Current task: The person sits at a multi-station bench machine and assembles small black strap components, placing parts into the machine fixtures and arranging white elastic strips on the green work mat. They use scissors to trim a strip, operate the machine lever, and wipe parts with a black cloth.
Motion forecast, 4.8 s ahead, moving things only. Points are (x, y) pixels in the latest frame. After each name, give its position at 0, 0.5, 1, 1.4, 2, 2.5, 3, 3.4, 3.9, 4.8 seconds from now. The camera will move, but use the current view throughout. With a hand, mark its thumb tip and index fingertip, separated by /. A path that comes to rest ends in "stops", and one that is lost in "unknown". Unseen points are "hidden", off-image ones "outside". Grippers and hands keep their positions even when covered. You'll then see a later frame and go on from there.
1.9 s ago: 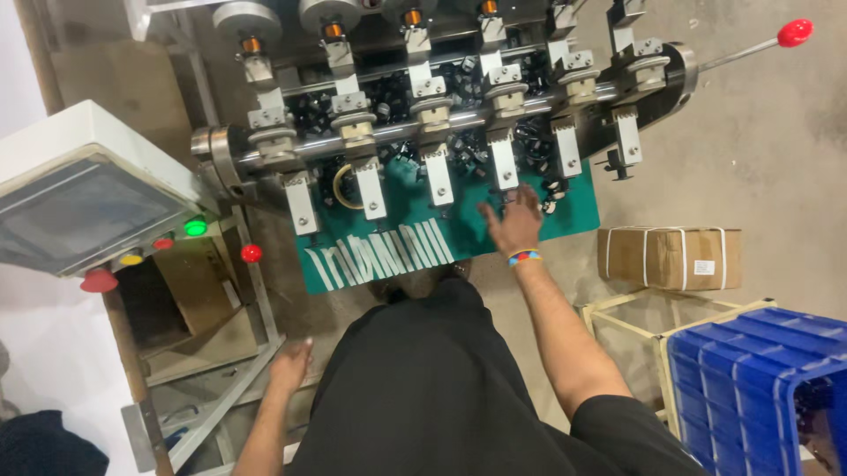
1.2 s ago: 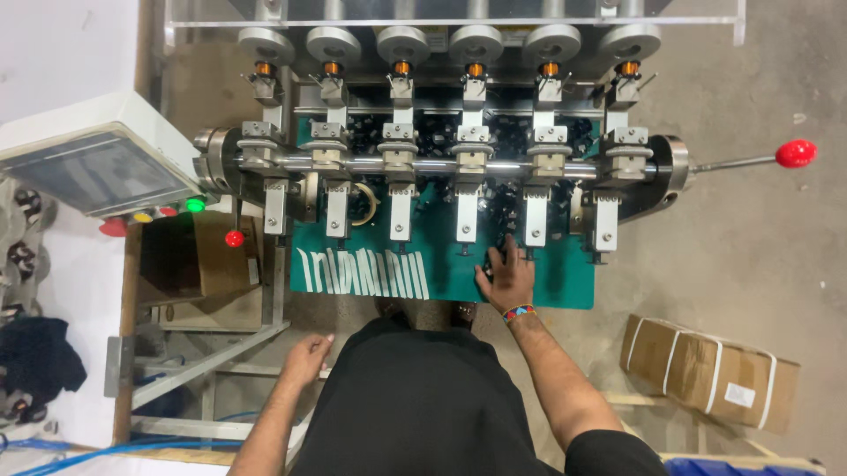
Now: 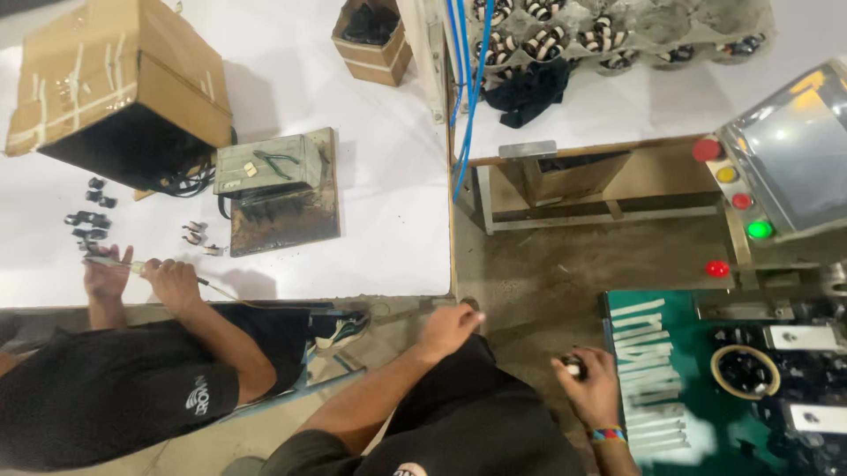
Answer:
bunch of small taped black coils: (573, 365) (472, 258) (387, 168) stops
black cloth: (527, 90) (527, 90) (547, 93) (570, 95) (650, 332) outside outside (700, 393) (655, 372) (674, 423)
left hand: (482, 314)/(472, 317) (451, 199)/(448, 199) (546, 118)/(539, 82) (576, 88)/(576, 84) (624, 314)/(641, 279) outside/(756, 454) outside/(685, 466) (724, 423)/(735, 382) (657, 316)/(677, 359) (675, 413)/(682, 418)
right hand: (556, 363)/(573, 353) (400, 257)/(402, 229) (490, 270)/(504, 251) (559, 354)/(566, 350) (610, 321)/(629, 302) (736, 449)/(771, 436) (799, 469)/(752, 456) (698, 455)/(649, 379) (639, 434)/(656, 393) (682, 445)/(675, 433)

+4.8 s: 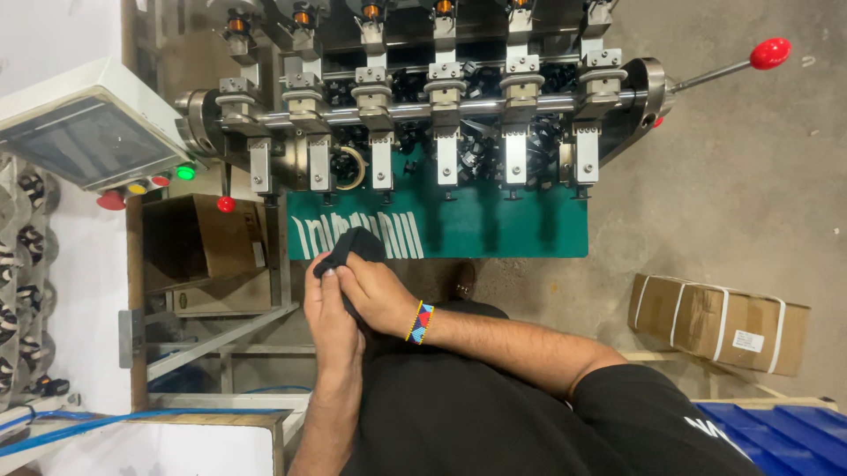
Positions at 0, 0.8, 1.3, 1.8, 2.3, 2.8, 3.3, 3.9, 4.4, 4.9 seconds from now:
black cloth: (353, 251) (449, 250) (520, 244) (499, 242) (467, 238) (459, 225) (400, 178) (475, 235) (492, 236) (159, 299)
left hand: (323, 269)/(336, 256) (408, 248)/(424, 255) (391, 281)/(398, 284) (331, 332)/(325, 331) (328, 349)/(322, 354) (329, 366)/(325, 372) (338, 349)/(335, 352) (352, 346)/(347, 352) (361, 299)/(360, 295) (172, 311)/(144, 295)
right hand: (341, 273)/(339, 270) (411, 268)/(414, 251) (530, 226)/(542, 227) (477, 242)/(485, 227) (464, 249)/(459, 221) (452, 215)/(444, 199) (390, 186)/(370, 178) (475, 246)/(459, 218) (494, 226)/(494, 207) (332, 289)/(324, 262)

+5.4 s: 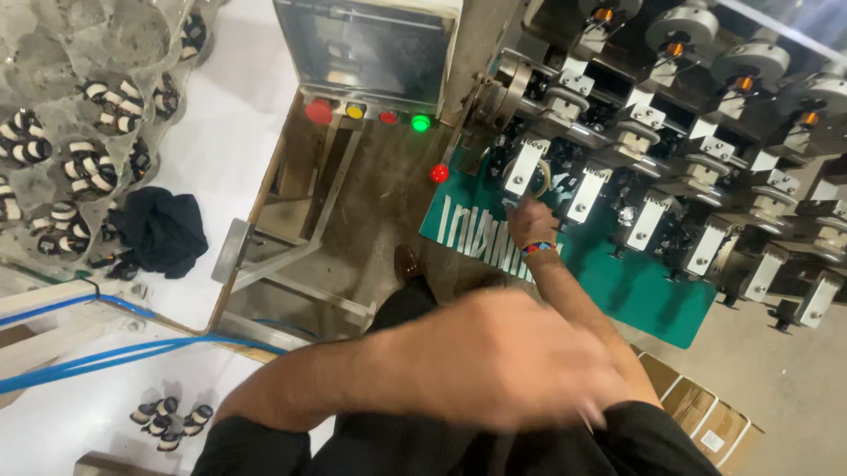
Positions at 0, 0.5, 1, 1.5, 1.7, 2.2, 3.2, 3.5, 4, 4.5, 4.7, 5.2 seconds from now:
roll of cream masking tape: (532, 178) (527, 189) (516, 261) (613, 309) (635, 359) (623, 346) (598, 356) (596, 346) (590, 336) (586, 345) (584, 346) (559, 328)
left hand: (557, 391)/(576, 376) outside/(561, 460) (483, 271)/(480, 257) (547, 270)/(540, 239) (527, 205)/(521, 151) (579, 220)/(558, 176) (579, 319)/(577, 307) (612, 289)/(611, 280) (601, 298)/(607, 268) (573, 320)/(570, 292) (566, 331)/(564, 314) (590, 290)/(594, 270)
right hand: (508, 201)/(519, 198) (506, 209)/(511, 200) (511, 293)/(511, 278) (584, 317)/(570, 311) (605, 367)/(593, 364) (594, 355)/(584, 356) (585, 350)/(568, 357) (593, 333)/(572, 342) (586, 321)/(566, 332) (573, 338)/(564, 339) (566, 343)/(563, 337) (559, 316)/(546, 327)

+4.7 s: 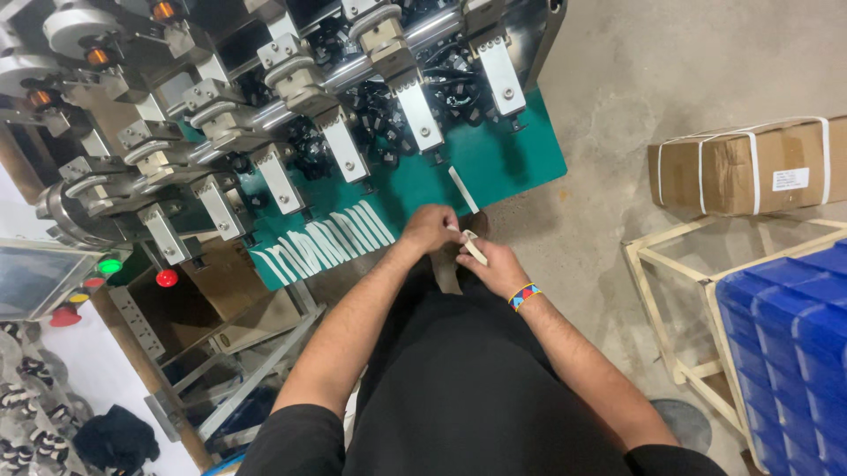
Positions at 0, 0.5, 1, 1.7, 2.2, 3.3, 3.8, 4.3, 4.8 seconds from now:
roll of cream masking tape: (474, 249) (465, 241) (464, 242) (461, 243) (531, 219) (493, 140) (493, 140) (493, 140) (511, 146)
left hand: (464, 242)/(452, 229) (447, 191)/(433, 172) (442, 194)/(432, 187) (436, 195)/(426, 187) (398, 265)/(388, 258) (172, 244)/(204, 244) (160, 247)/(186, 223) (134, 257)/(172, 233) (395, 257)/(400, 254)
right hand: (461, 257)/(465, 250) (462, 228)/(464, 245) (463, 231)/(456, 245) (457, 231)/(451, 246) (504, 236)/(511, 226) unknown

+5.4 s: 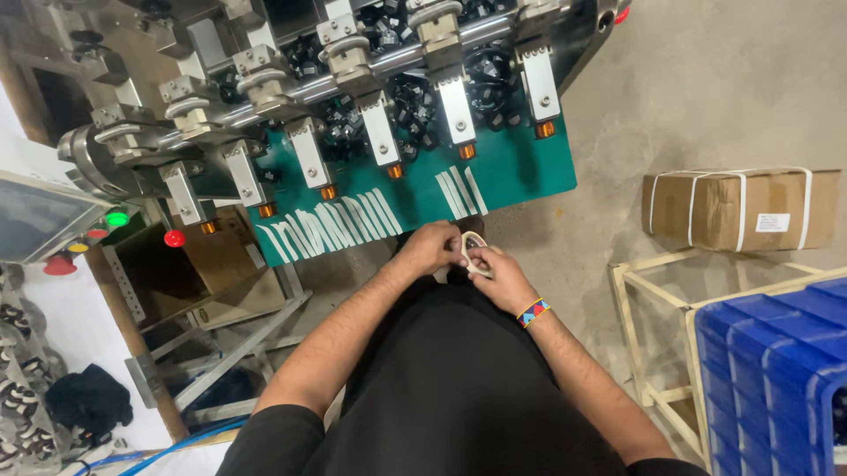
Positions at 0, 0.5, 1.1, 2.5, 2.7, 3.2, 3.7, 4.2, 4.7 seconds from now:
roll of cream masking tape: (474, 253) (459, 242) (449, 254) (435, 241) (429, 253) (431, 240) (420, 258) (417, 250) (413, 252)
left hand: (466, 265)/(454, 246) (439, 192)/(428, 185) (434, 231)/(420, 206) (417, 189)/(411, 181) (419, 235)/(407, 214) (411, 195)/(406, 186) (421, 255)/(409, 246) (401, 196)/(392, 179) (403, 226)/(393, 218)
right hand: (471, 273)/(471, 256) (461, 233)/(452, 252) (439, 261)/(445, 257) (432, 232)/(431, 253) (419, 258)/(424, 254) (431, 231)/(424, 248) (410, 271)/(417, 267) (418, 240)/(421, 259) (417, 248)/(410, 262)

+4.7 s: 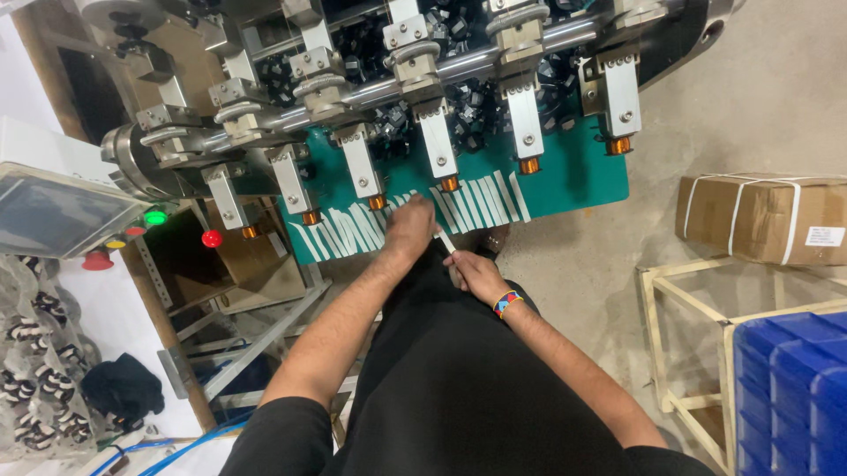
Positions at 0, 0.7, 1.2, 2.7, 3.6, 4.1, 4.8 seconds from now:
roll of cream masking tape: (455, 262) (484, 262) (414, 189) (383, 94) stops
black-handled scissors: hidden hidden hidden outside outside outside (713, 27)
left hand: (438, 228)/(428, 219) (411, 262)/(401, 239) (387, 343)/(387, 348) outside outside outside outside
right hand: (452, 252)/(443, 265) (483, 268)/(487, 268) (441, 204)/(429, 192) outside outside outside (741, 52)/outside

